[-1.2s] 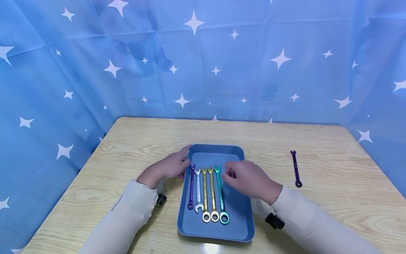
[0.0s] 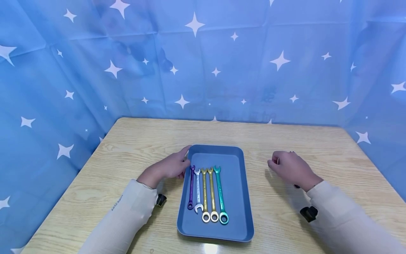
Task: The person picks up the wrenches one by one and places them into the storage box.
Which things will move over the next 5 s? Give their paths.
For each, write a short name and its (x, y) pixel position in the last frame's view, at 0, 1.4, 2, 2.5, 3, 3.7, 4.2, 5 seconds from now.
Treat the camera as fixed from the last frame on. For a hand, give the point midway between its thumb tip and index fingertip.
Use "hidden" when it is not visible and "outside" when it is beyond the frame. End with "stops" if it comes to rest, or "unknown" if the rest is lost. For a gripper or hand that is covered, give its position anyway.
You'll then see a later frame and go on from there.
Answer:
large dark purple wrench: hidden (294, 170) (295, 169) (288, 167) (273, 168) (257, 173) (247, 177) (235, 183)
right hand: (279, 166) (299, 172) (300, 172) (291, 169) (277, 168) (262, 173) (253, 178) (241, 184)

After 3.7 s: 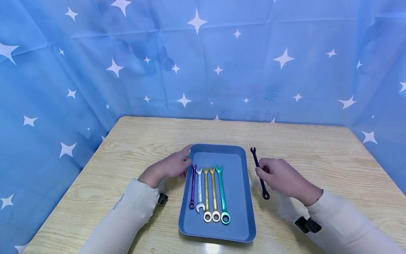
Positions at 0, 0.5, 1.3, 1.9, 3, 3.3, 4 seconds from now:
large dark purple wrench: (259, 174) (249, 177) (237, 183) (236, 188) (231, 190) (231, 191) (233, 192)
right hand: (265, 173) (255, 178) (243, 184) (243, 189) (236, 189) stops

